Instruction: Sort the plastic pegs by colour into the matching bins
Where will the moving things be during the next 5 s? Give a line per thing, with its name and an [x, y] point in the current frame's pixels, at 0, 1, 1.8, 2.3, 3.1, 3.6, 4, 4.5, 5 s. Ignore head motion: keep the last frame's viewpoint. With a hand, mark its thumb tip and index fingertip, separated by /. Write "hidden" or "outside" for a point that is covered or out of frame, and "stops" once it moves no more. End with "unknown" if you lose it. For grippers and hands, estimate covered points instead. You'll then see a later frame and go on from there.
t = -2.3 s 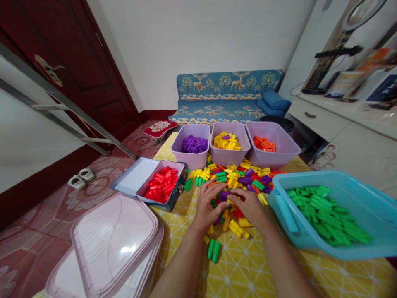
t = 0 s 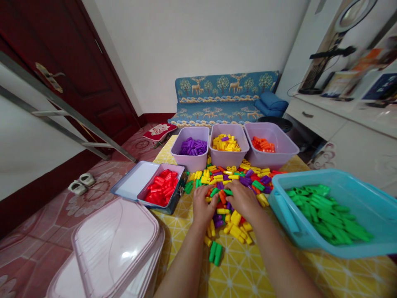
purple peg: hidden hidden hidden hidden hidden [230, 186] [243, 182] [213, 158] hidden
left hand: [216, 195]/[215, 187] [214, 193]/[214, 185] [214, 196]/[213, 183] [214, 195]/[212, 183] [208, 189]/[212, 184] [211, 190]/[213, 185] [212, 193]/[213, 186] [212, 193]/[212, 186] [206, 190]/[204, 182]
right hand: [228, 197]/[225, 190] [242, 185]/[243, 175] [227, 193]/[229, 200] [230, 174]/[234, 171] [229, 187]/[223, 186] [227, 190]/[225, 182] [240, 185]/[240, 176] [217, 167]/[212, 162] [244, 212]/[238, 198]

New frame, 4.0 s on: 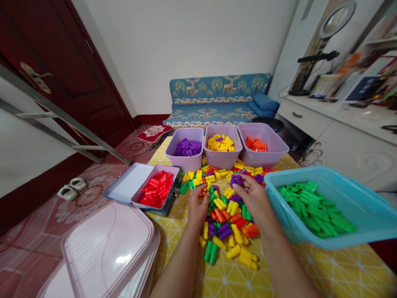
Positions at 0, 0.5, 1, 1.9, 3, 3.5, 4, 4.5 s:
purple peg: [236, 180] [206, 158] hidden hidden hidden hidden hidden hidden
yellow peg: hidden hidden [229, 193] [226, 190] [236, 155] hidden hidden hidden
left hand: [207, 193]/[208, 186] [207, 193]/[207, 186] [201, 190]/[198, 182] [218, 201]/[221, 197] [213, 197]/[213, 186] [212, 198]/[210, 185] [211, 195]/[212, 190] [203, 190]/[206, 189]
right hand: [233, 184]/[233, 175] [210, 167]/[206, 162] [238, 210]/[232, 197] [226, 193]/[225, 191] [235, 159]/[233, 153] [230, 186]/[229, 182] [225, 185]/[224, 179] [228, 188]/[224, 192]

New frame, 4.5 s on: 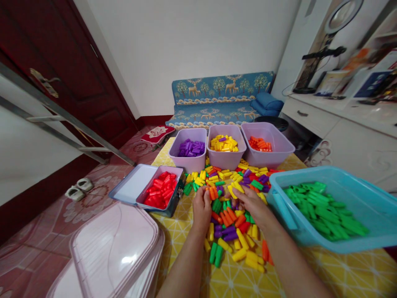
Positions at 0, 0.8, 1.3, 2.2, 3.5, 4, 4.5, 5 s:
orange peg: [213, 193] [216, 193] [218, 195] [226, 189] hidden hidden hidden hidden
orange peg: [228, 217] [228, 217] [228, 217] [228, 217] [225, 207] [228, 207] [223, 193] [226, 193]
left hand: [207, 191]/[210, 190] [210, 191]/[212, 187] [213, 193]/[215, 189] [214, 194]/[216, 190] [213, 193]/[216, 191] [211, 191]/[217, 191] [222, 198]/[221, 192] [223, 199]/[222, 197]
right hand: [233, 189]/[229, 193] [232, 176]/[234, 169] [218, 199]/[217, 195] [228, 192]/[228, 187] [225, 207]/[220, 204] [223, 212]/[219, 202] [224, 198]/[226, 196] [225, 197]/[223, 196]

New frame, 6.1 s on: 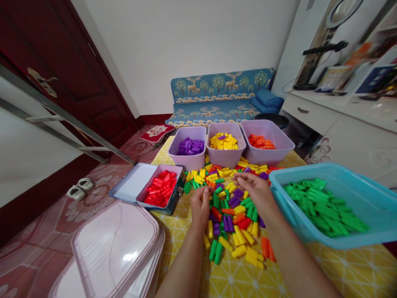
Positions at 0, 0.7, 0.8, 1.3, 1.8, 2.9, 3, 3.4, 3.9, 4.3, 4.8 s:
orange peg: [228, 212] [232, 201] [223, 204] [219, 206] [217, 208] [221, 200] [221, 202] [227, 193] hidden hidden hidden
left hand: [207, 189]/[214, 191] [204, 189]/[210, 190] [204, 188]/[210, 189] [206, 188]/[211, 190] [209, 189]/[217, 189] [209, 200]/[218, 193] [209, 200]/[217, 193] [208, 197]/[216, 192] stops
right hand: [237, 179]/[235, 175] [229, 202]/[225, 200] [221, 206]/[219, 203] [219, 208]/[215, 204] [216, 210]/[215, 206] [222, 203]/[216, 200] [223, 204]/[219, 202] [224, 193]/[222, 194] [253, 156]/[253, 155] [237, 225]/[234, 218] [248, 231]/[239, 217]

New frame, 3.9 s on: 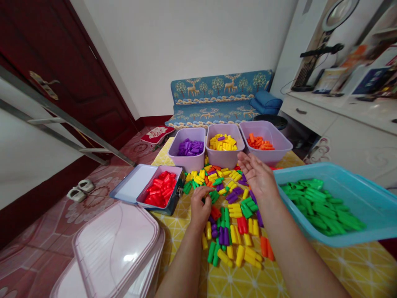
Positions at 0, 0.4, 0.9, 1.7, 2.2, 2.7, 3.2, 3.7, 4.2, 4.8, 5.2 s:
red peg: [243, 224] [243, 224] [240, 223] [202, 186] hidden hidden hidden hidden hidden hidden hidden
yellow peg: hidden hidden hidden hidden [204, 192] [206, 194] [221, 194] [224, 197] hidden hidden hidden
left hand: [207, 196]/[215, 191] [207, 196]/[215, 191] [207, 197]/[214, 191] [203, 187]/[199, 180] [178, 184]/[157, 176] [202, 198]/[211, 190] [215, 194]/[219, 190] [210, 194]/[211, 188] [204, 189]/[200, 178] [206, 188]/[201, 179] [206, 190]/[202, 181]
right hand: [251, 156]/[251, 155] [235, 224]/[233, 217] [246, 230]/[238, 217] [219, 199]/[218, 187] [218, 201]/[215, 193] [218, 200]/[215, 195] [221, 195]/[220, 191] [225, 194]/[224, 191] [233, 175]/[234, 165] [241, 170]/[250, 163] [247, 169]/[260, 166]

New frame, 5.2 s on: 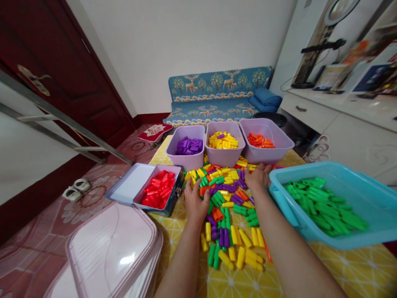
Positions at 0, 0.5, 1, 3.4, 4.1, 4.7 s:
heap of mixed-colour pegs: [230, 204] [230, 204] [231, 204] [240, 205] [235, 212] [233, 213]
right hand: [248, 168]/[261, 164] [241, 167]/[240, 173] [239, 167]/[239, 166] [261, 176]/[258, 172] [285, 188]/[295, 184] [250, 198]/[240, 191]

